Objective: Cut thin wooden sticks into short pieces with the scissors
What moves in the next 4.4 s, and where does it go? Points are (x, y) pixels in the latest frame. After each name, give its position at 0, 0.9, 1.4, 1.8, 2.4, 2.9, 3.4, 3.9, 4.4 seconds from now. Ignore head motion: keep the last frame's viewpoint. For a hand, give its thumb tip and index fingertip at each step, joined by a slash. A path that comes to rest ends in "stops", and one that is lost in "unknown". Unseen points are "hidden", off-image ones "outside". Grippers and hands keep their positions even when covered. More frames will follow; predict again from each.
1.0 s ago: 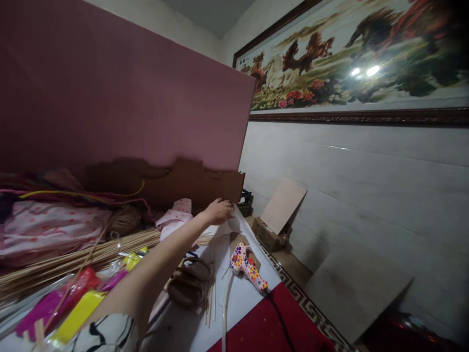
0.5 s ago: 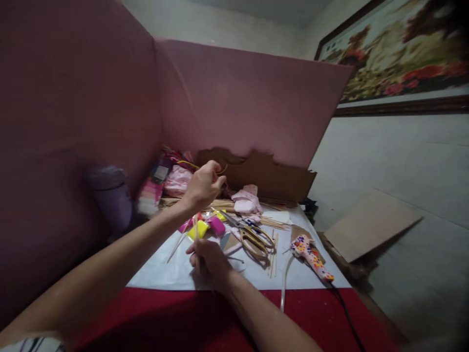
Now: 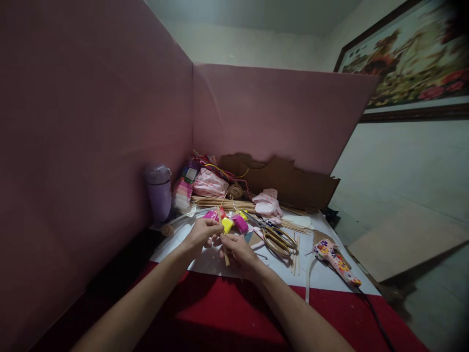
short thin wooden stick: (225, 250) (226, 244) (228, 249) (225, 258) (235, 228) (234, 234) (232, 237) (230, 238) (241, 225)
thin wooden stick: hidden (215, 239) (192, 234) (214, 242) (210, 228) (212, 234) (224, 231) (226, 225) (228, 231)
left hand: (228, 226)/(221, 231) (219, 221)/(214, 226) (188, 233)/(188, 235) (221, 226)/(215, 239) (220, 213)/(213, 218) (223, 218)/(216, 223) (233, 228)/(227, 230) stops
right hand: (221, 232)/(216, 244) (223, 229)/(217, 241) (222, 233)/(221, 243) (216, 243)/(214, 251) (231, 225)/(232, 230) (238, 231)/(227, 230) (236, 232)/(226, 233) (237, 232)/(235, 219) (242, 220)/(243, 220)

